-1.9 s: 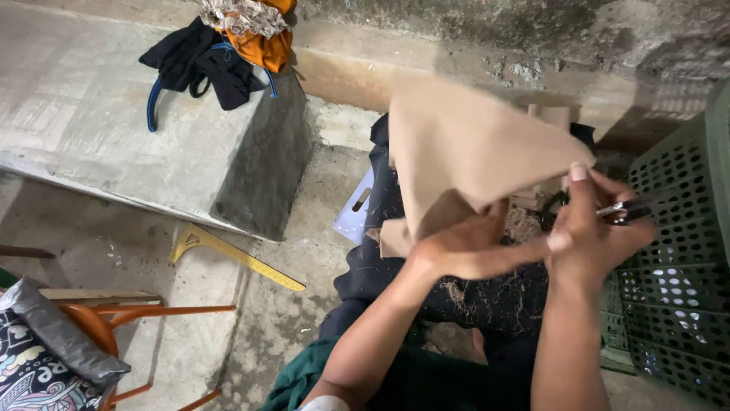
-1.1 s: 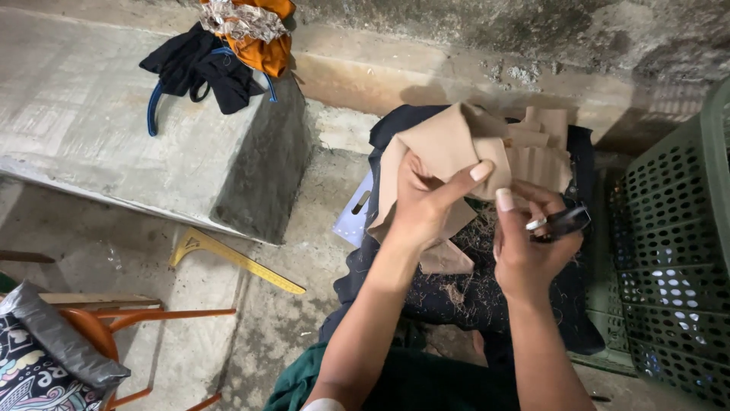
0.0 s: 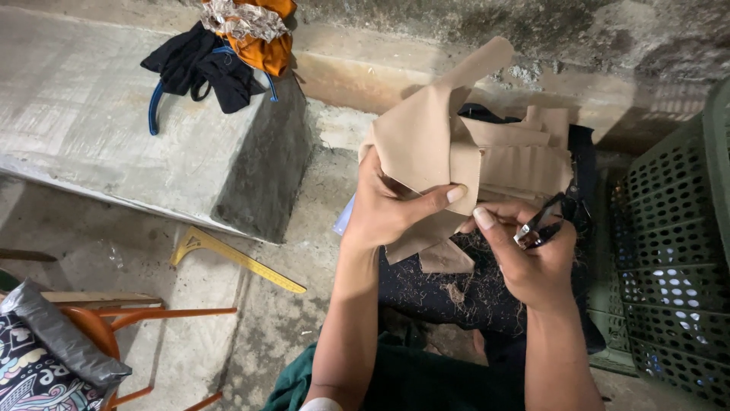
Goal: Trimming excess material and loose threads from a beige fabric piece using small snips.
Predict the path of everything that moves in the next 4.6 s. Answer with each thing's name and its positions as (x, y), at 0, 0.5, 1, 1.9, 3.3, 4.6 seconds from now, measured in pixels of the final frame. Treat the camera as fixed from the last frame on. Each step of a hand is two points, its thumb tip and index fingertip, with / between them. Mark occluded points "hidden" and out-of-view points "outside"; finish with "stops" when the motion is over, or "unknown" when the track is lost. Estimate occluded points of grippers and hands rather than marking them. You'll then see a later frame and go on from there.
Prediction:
beige fabric piece: (428, 148) (424, 148) (422, 137) (432, 143) (428, 140) (400, 132)
small black thread snips: (540, 227) (542, 226) (612, 221) (545, 226) (601, 216) (722, 237)
left hand: (452, 196)/(428, 145) (450, 200)/(426, 145) (452, 187)/(427, 136) (454, 201)/(431, 140) (457, 195)/(436, 146) (433, 176)/(407, 133)
right hand: (475, 215)/(467, 211) (484, 212)/(476, 212) (549, 205)/(541, 202) (495, 211)/(486, 209) (535, 207)/(529, 205) (695, 196)/(676, 190)

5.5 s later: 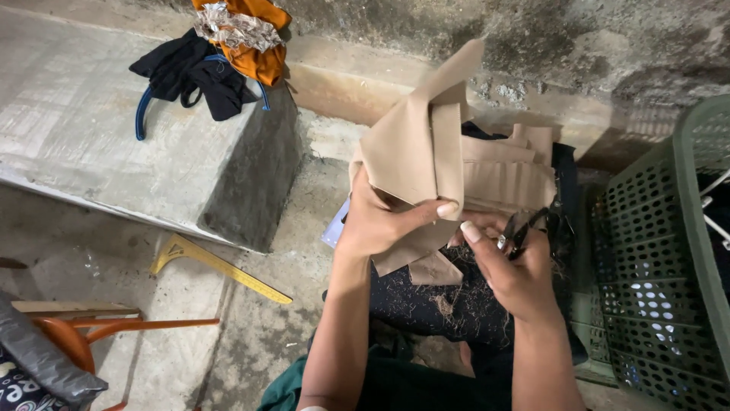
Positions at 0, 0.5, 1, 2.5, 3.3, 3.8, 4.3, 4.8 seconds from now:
beige fabric piece: (413, 154) (420, 156) (421, 157) (438, 168) (409, 153) stops
small black thread snips: (516, 236) (523, 235) (525, 235) (540, 240) (483, 242) (485, 238) stops
left hand: (435, 210)/(415, 153) (441, 215)/(424, 161) (440, 217)/(420, 157) (472, 235)/(457, 166) (452, 219)/(439, 185) (459, 224)/(435, 182) stops
right hand: (458, 230)/(449, 224) (472, 230)/(463, 223) (468, 230)/(462, 226) (480, 221)/(473, 222) (500, 230)/(461, 241) (501, 235)/(473, 220) (503, 227)/(472, 226) (504, 223)/(470, 236)

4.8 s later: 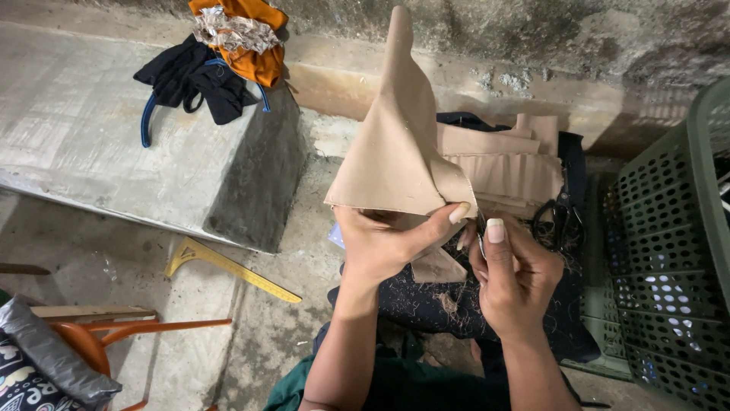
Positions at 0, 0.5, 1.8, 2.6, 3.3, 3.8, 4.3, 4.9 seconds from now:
right hand: (495, 221)/(461, 235) (493, 224)/(463, 243) (495, 220)/(465, 245) (495, 219)/(467, 252) (493, 214)/(471, 259) (496, 217)/(472, 260) (494, 212)/(470, 261) (494, 215)/(474, 268)

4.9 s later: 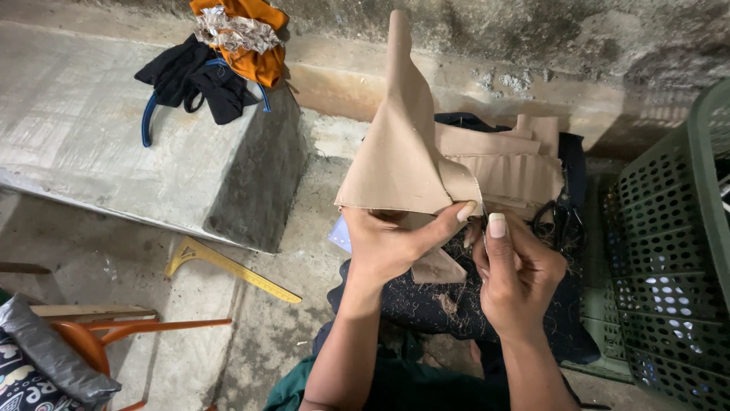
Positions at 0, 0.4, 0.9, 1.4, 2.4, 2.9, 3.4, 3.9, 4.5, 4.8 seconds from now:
beige fabric piece: (401, 153) (402, 153) (406, 154) (407, 156) (410, 156) (410, 156) (413, 157) (415, 158) stops
right hand: (493, 216)/(473, 269) (493, 215)/(475, 267) (497, 215)/(477, 269) (496, 211)/(475, 265) (498, 215)/(478, 271) (499, 214)/(475, 268) (500, 215)/(474, 263) (503, 216)/(472, 249) (507, 213)/(476, 254) (507, 216)/(479, 258)

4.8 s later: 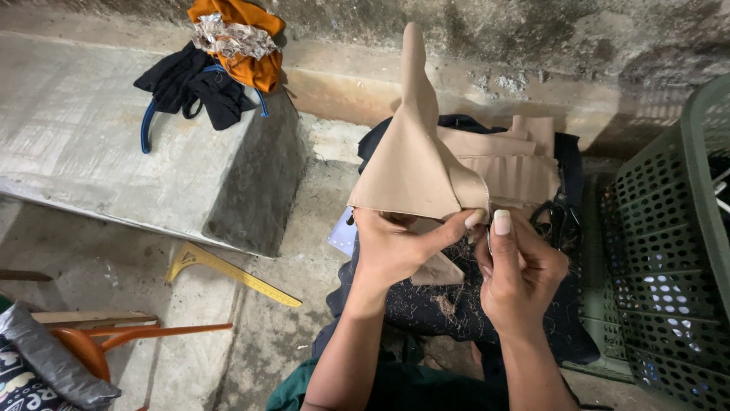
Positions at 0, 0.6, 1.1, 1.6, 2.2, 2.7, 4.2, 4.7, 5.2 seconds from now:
beige fabric piece: (413, 160) (415, 160) (416, 161) (417, 161) (418, 162) (419, 162) (435, 170) (405, 168) (377, 184)
small black thread snips: (490, 229) (492, 230) (494, 229) (494, 231) (495, 227) (500, 231) (541, 225) (543, 236) (484, 235)
left hand: (465, 219)/(443, 190) (467, 225)/(446, 187) (470, 224)/(447, 186) (474, 228)/(453, 189) (471, 225)/(453, 192) (475, 221)/(457, 192) (456, 191)/(449, 169) (390, 182)/(423, 171) (442, 223)/(437, 192)
right hand: (500, 216)/(473, 257) (501, 214)/(477, 260) (502, 219)/(479, 264) (504, 219)/(474, 247) (502, 219)/(475, 254) (522, 220)/(482, 245) (486, 206)/(486, 201) (486, 212)/(485, 210) (502, 236)/(487, 268)

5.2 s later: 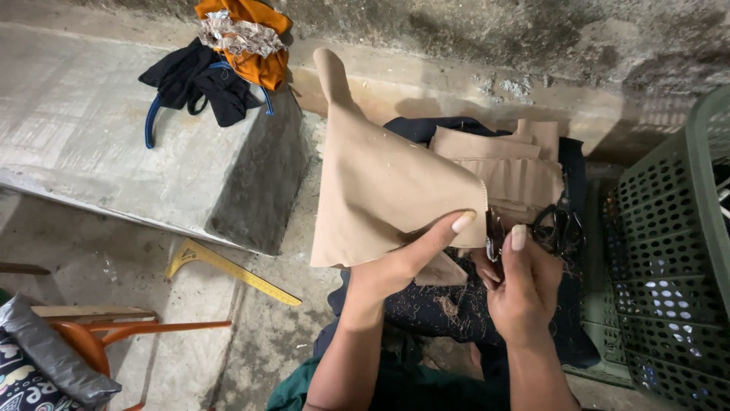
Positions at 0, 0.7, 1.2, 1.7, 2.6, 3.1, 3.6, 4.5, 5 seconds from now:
beige fabric piece: (386, 185) (404, 192) (362, 194) (379, 199) (404, 198) (400, 198) (401, 198) (405, 198) (407, 198)
small black thread snips: (494, 239) (504, 242) (501, 232) (523, 245) (508, 239) (507, 238) (508, 236) (510, 235) (531, 227)
left hand: (450, 225)/(445, 195) (448, 263)/(497, 225) (452, 207)/(412, 174) (395, 214)/(451, 196) (428, 219)/(492, 212) (422, 215)/(487, 208) (421, 216)/(488, 206) (431, 219)/(496, 212) (449, 245)/(498, 221)
right hand: (512, 240)/(495, 271) (516, 235)/(504, 285) (498, 242)/(478, 222) (481, 238)/(479, 227) (521, 235)/(503, 280) (516, 231)/(500, 278) (516, 229)/(496, 272) (518, 227)/(499, 276) (523, 233)/(509, 258)

